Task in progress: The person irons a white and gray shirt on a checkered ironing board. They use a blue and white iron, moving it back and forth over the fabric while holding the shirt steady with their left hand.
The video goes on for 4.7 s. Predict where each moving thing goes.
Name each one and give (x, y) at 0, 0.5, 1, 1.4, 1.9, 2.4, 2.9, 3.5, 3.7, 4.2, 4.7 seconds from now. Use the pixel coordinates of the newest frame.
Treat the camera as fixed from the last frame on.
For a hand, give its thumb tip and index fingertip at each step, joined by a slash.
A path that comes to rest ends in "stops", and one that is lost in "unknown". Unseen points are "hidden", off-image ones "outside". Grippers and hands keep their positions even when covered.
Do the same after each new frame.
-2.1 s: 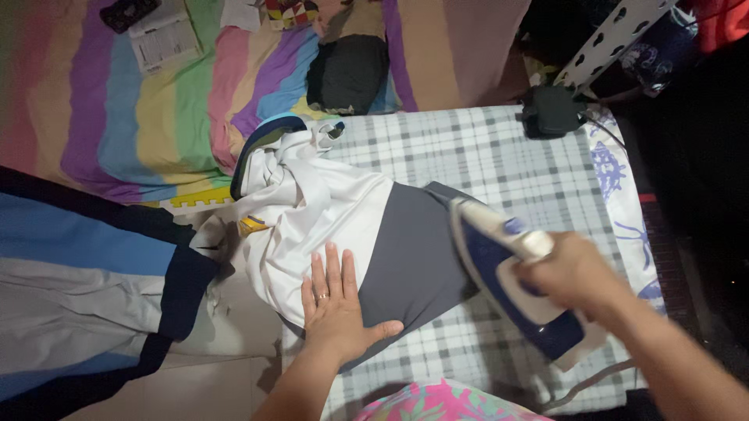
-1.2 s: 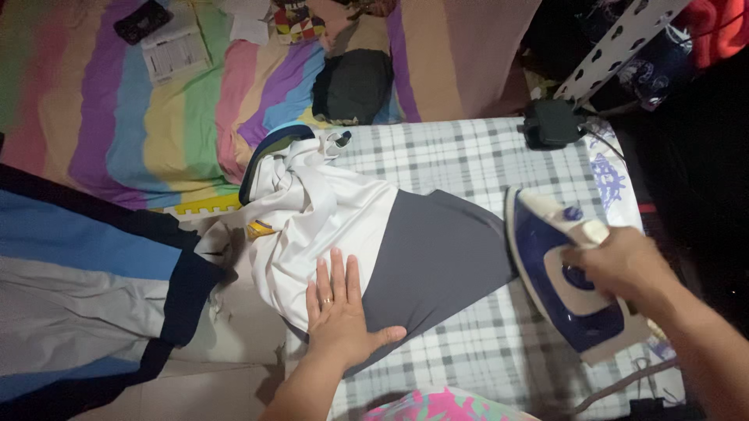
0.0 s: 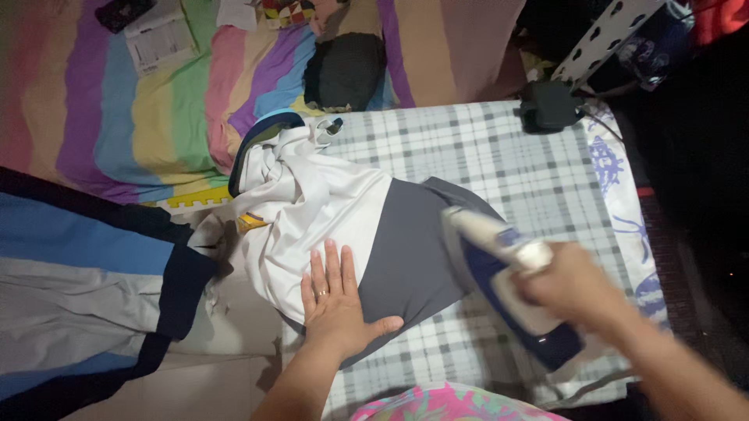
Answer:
blue and white iron: (517, 287) (467, 236) (549, 280) (434, 284) (560, 234) (466, 306) (481, 233) (489, 291) (441, 299) (525, 234) (495, 304)
right hand: (513, 279)/(525, 273) (464, 207)/(477, 204) (543, 269)/(547, 262) (421, 277)/(437, 261) (553, 214)/(573, 228) (452, 313)/(463, 291) (473, 212)/(491, 211) (474, 290)/(489, 277) (423, 305)/(442, 291) (514, 210)/(534, 224) (480, 310)/(494, 299)

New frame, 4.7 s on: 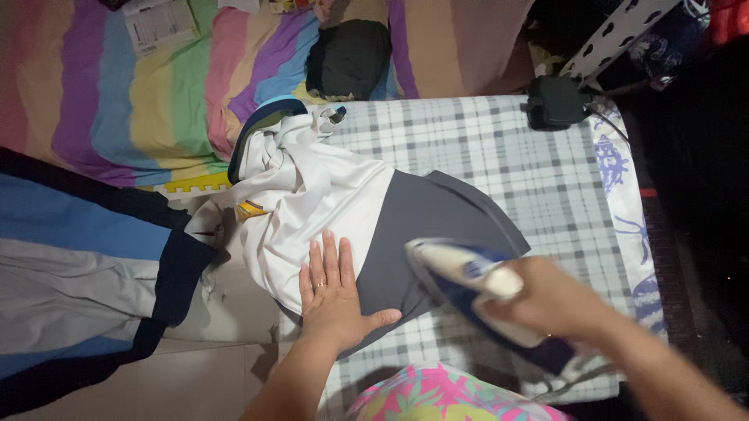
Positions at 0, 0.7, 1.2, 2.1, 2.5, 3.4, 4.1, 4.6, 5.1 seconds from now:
blue and white iron: (494, 302) (546, 229) (498, 299) (562, 247) (449, 308) (556, 274) (441, 271) (564, 252) (482, 307)
right hand: (479, 308)/(493, 297) (538, 206)/(553, 218) (483, 300)/(502, 304) (555, 229)/(574, 248) (438, 314)/(449, 311) (548, 262)/(559, 271) (417, 262)/(430, 261) (562, 223)/(573, 247) (479, 321)/(486, 320)

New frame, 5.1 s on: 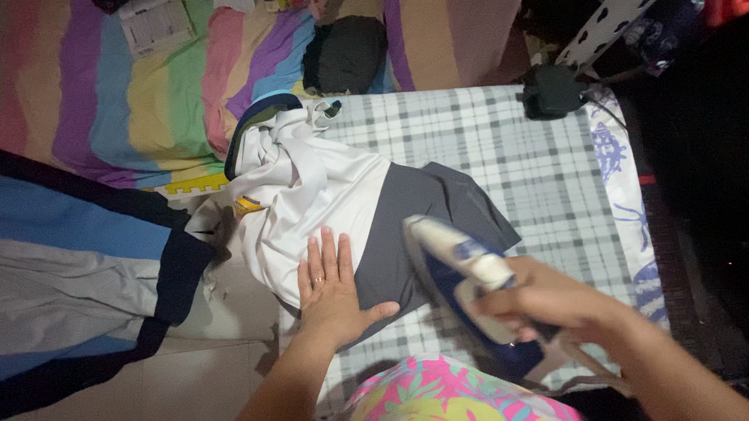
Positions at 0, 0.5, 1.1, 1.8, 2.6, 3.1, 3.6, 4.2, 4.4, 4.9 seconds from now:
blue and white iron: (480, 295) (473, 223) (521, 287) (511, 214) (442, 276) (538, 225) (478, 296) (512, 216) (549, 243) (446, 291)
right hand: (477, 309)/(484, 308) (463, 203)/(476, 214) (512, 292)/(519, 293) (502, 189)/(517, 201) (428, 280)/(439, 278) (529, 198)/(543, 216) (462, 305)/(474, 306) (502, 192)/(514, 202) (536, 224)/(561, 244) (434, 303)/(439, 299)

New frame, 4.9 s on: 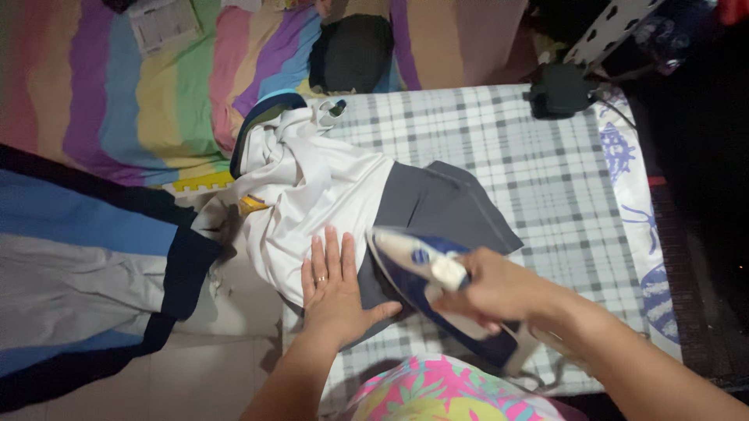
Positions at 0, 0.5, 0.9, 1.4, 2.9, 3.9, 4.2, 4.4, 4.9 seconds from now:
blue and white iron: (447, 292) (530, 224) (533, 284) (449, 242) (533, 224) (477, 217) (550, 231) (551, 270) (436, 263)
right hand: (435, 305)/(440, 300) (524, 200)/(538, 212) (521, 286)/(534, 292) (432, 228)/(446, 234) (524, 199)/(546, 218) (464, 195)/(478, 204) (543, 209)/(561, 231) (536, 257)/(551, 270) (422, 260)/(434, 262)

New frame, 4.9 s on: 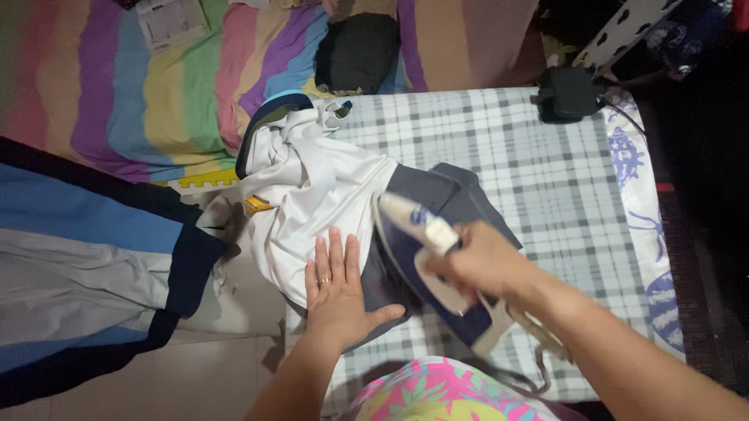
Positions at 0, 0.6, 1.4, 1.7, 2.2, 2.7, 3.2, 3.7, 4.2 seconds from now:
blue and white iron: (440, 269) (550, 241) (454, 236) (534, 227) (455, 300) (491, 224) (530, 279) (447, 244) (532, 249)
right hand: (426, 266)/(437, 268) (545, 220)/(564, 243) (443, 215)/(454, 224) (529, 202)/(542, 215) (447, 316)/(460, 318) (479, 205)/(494, 216) (516, 276)/(530, 284) (434, 233)/(446, 239) (524, 232)/(540, 253)

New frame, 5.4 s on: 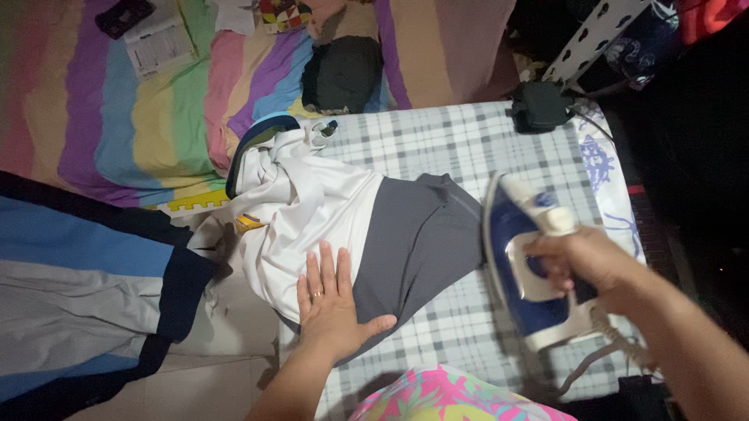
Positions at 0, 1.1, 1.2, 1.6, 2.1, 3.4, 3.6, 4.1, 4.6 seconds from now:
blue and white iron: (538, 264) (480, 299) (437, 299) (499, 245) (425, 308) (422, 260) (466, 226) (507, 285) (432, 249)
right hand: (524, 250)/(544, 262) (467, 299)/(477, 303) (432, 311)/(441, 310) (496, 227)/(504, 238) (424, 325)/(434, 330) (411, 251)/(419, 253) (455, 208)/(467, 218) (491, 281)/(502, 290) (421, 234)/(434, 240)

